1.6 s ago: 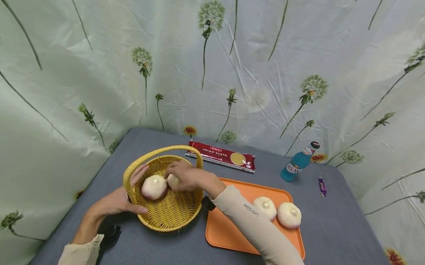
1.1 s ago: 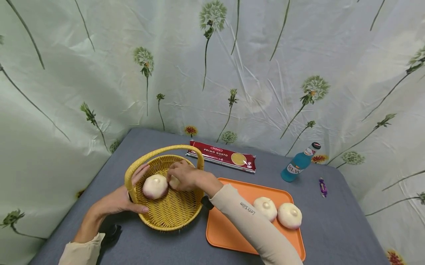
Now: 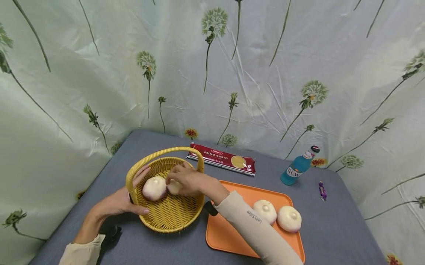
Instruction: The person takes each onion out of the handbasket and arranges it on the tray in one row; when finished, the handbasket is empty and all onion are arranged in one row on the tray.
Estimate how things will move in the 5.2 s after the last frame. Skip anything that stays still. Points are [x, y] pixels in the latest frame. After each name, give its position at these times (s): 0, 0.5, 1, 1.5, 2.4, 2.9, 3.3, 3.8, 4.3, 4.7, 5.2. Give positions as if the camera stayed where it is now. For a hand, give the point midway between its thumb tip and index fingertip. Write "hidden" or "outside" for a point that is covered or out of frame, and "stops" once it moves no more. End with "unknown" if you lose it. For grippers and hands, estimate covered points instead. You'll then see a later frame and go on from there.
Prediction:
white onion with purple base: [176, 185] [177, 191] [180, 198] [188, 198] [215, 198] [224, 198] [232, 201] [237, 202] [236, 204] [237, 205] [238, 207]
right hand: [169, 190] [170, 196] [173, 204] [181, 204] [207, 205] [216, 203] [225, 204] [231, 205] [229, 207] [230, 208] [232, 209]

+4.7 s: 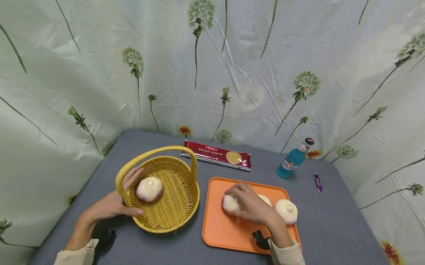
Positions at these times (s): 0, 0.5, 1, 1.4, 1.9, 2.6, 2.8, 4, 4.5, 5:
right hand: [225, 206] [227, 207] [230, 206] [230, 206] [230, 206] [225, 201] [220, 199] [167, 197] [155, 191] [147, 191]

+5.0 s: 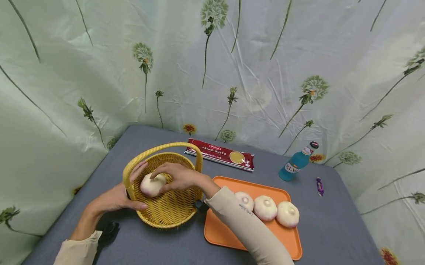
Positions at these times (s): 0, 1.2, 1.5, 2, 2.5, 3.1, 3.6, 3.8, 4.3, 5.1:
white onion with purple base: [153, 184] [153, 190] [153, 191] [157, 190] [161, 190] [166, 190] [170, 190] [172, 190] [186, 192] [209, 190]
right hand: [152, 186] [147, 193] [147, 195] [151, 193] [155, 194] [159, 192] [163, 192] [165, 192] [179, 194] [203, 192]

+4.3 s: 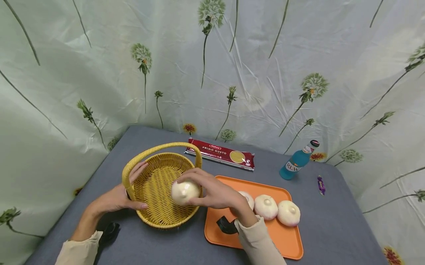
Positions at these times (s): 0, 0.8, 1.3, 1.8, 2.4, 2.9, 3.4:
white onion with purple base: [185, 191] [208, 190] [216, 189] [218, 189] [219, 194] stops
right hand: [179, 194] [203, 191] [211, 189] [213, 191] [213, 195] stops

